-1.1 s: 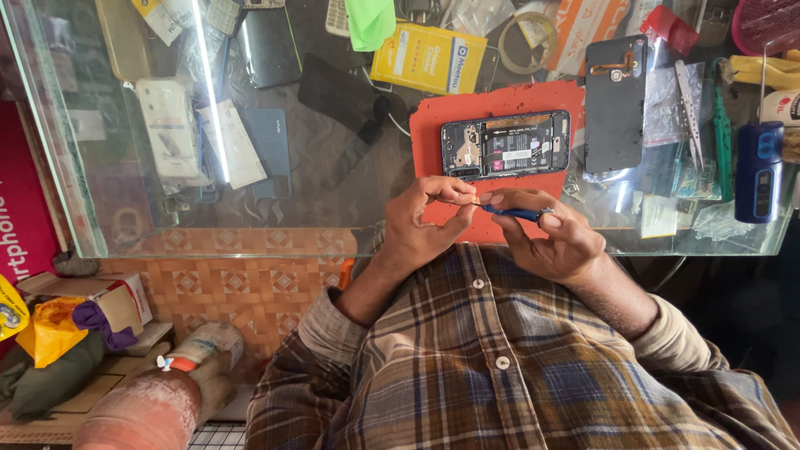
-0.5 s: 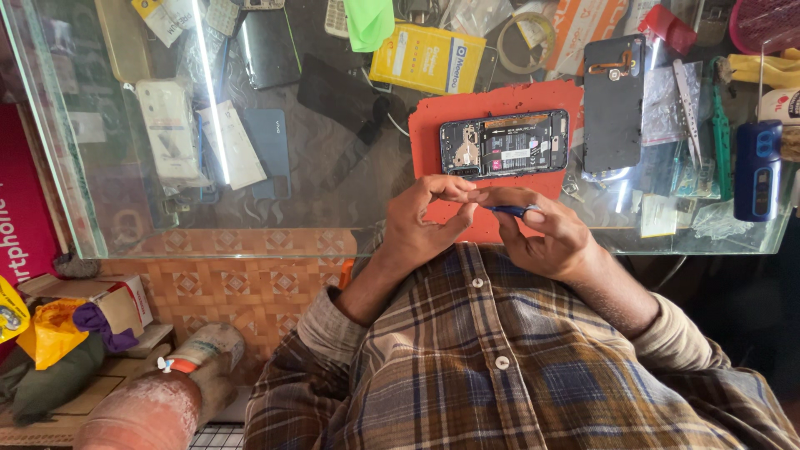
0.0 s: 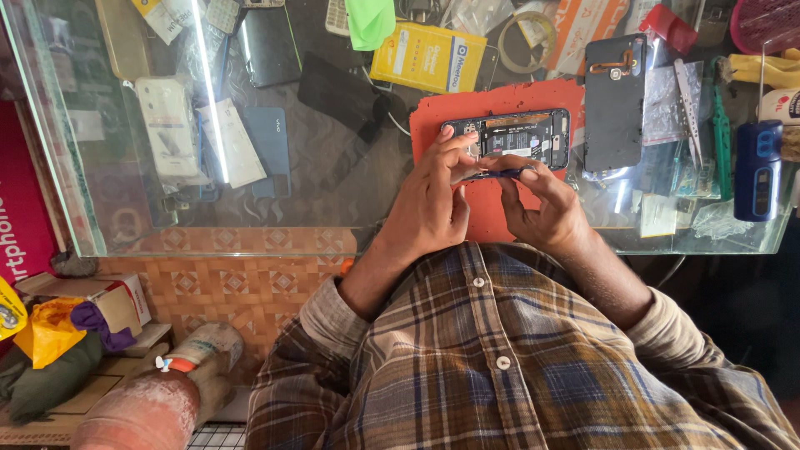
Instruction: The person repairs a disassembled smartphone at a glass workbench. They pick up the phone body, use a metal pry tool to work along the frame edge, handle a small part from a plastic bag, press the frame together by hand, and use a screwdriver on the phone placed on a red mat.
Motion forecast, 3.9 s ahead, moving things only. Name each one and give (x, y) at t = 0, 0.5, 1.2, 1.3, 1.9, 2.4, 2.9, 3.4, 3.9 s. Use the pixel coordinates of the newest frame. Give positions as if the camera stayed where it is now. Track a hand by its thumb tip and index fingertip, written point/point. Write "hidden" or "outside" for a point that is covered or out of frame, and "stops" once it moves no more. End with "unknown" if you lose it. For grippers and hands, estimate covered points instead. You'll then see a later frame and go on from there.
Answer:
blue-handled pry tool: (504, 174) (504, 173) (499, 170) (500, 171) (484, 171) (473, 169) (475, 167) (627, 136) (606, 147)
left hand: (457, 188)/(465, 153) (455, 191)/(468, 154) (466, 184)/(464, 167) (466, 183)/(463, 169) (466, 184)/(455, 162) (459, 177)/(452, 159) (458, 179)/(451, 161) (453, 179)/(447, 158) (454, 181)/(448, 155)
right hand: (502, 178)/(522, 173) (503, 179)/(522, 169) (488, 181)/(524, 162) (479, 178)/(524, 162) (480, 177)/(512, 163) (466, 182)/(493, 169) (469, 180)/(501, 158) (615, 145)/(627, 127) (611, 154)/(615, 152)

